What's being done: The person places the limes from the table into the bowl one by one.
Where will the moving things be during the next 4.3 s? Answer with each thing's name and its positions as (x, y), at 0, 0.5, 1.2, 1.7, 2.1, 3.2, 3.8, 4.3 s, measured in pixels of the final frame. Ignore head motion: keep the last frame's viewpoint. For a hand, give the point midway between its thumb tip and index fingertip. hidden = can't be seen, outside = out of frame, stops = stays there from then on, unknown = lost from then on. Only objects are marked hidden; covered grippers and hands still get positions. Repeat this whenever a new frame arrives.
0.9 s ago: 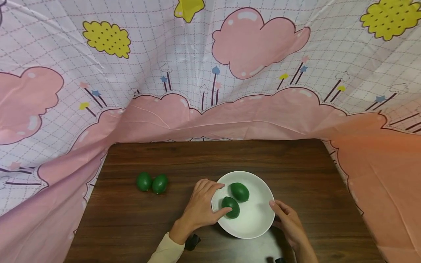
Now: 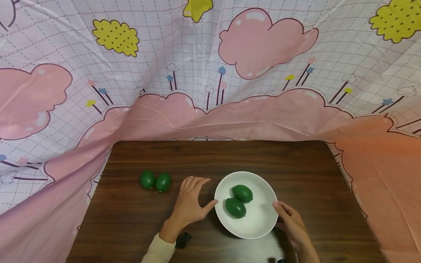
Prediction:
left hand: (216, 189) (209, 188) (198, 184) (194, 185) (189, 184) (175, 180) (175, 183) (173, 183)

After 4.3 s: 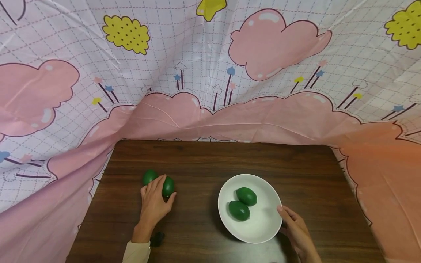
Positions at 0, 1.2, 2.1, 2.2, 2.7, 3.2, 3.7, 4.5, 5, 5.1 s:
green lime: (168, 186) (170, 191) (171, 189) (172, 189) (173, 190) (180, 189) (186, 190) (192, 191) (197, 191) (199, 191)
left hand: (176, 184) (177, 187) (177, 187) (178, 187) (180, 187) (186, 187) (191, 188) (197, 188) (203, 189) (204, 189)

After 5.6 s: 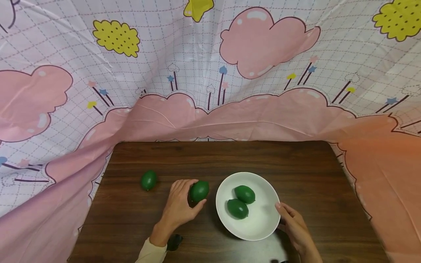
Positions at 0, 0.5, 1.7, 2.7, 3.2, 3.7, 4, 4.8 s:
green lime: (199, 191) (202, 191) (207, 192) (216, 190) (219, 192) (223, 193) (225, 194) (228, 196)
left hand: (205, 190) (207, 190) (213, 191) (221, 189) (225, 191) (228, 192) (230, 192) (234, 195)

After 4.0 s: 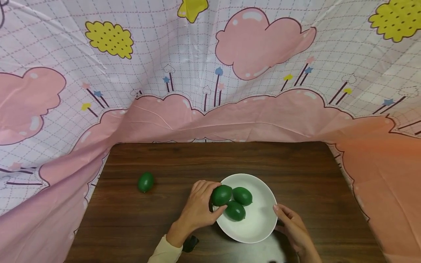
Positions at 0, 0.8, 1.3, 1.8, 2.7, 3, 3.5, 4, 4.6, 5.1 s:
green lime: (222, 195) (226, 197) (232, 200) stops
left hand: (227, 194) (230, 196) (231, 195) (219, 192) (197, 188) (192, 188) (178, 189) (167, 186) (162, 183) (157, 180)

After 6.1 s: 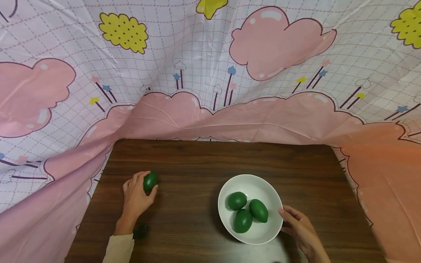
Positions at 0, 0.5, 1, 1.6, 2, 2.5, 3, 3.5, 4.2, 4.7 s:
green lime: (150, 182) (148, 182) (147, 184) (148, 185) (148, 184) (151, 185) (155, 184) (162, 184) (170, 181) (173, 183)
left hand: (158, 178) (155, 179) (153, 180) (155, 182) (156, 181) (159, 182) (163, 181) (170, 181) (177, 179) (180, 180)

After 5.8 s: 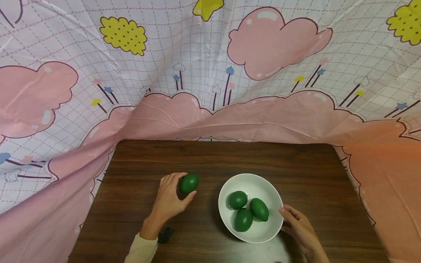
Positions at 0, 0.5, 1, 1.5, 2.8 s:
green lime: (189, 183) (197, 184) (203, 187) (209, 184) (228, 192)
left hand: (195, 182) (203, 183) (208, 186) (215, 183) (233, 191)

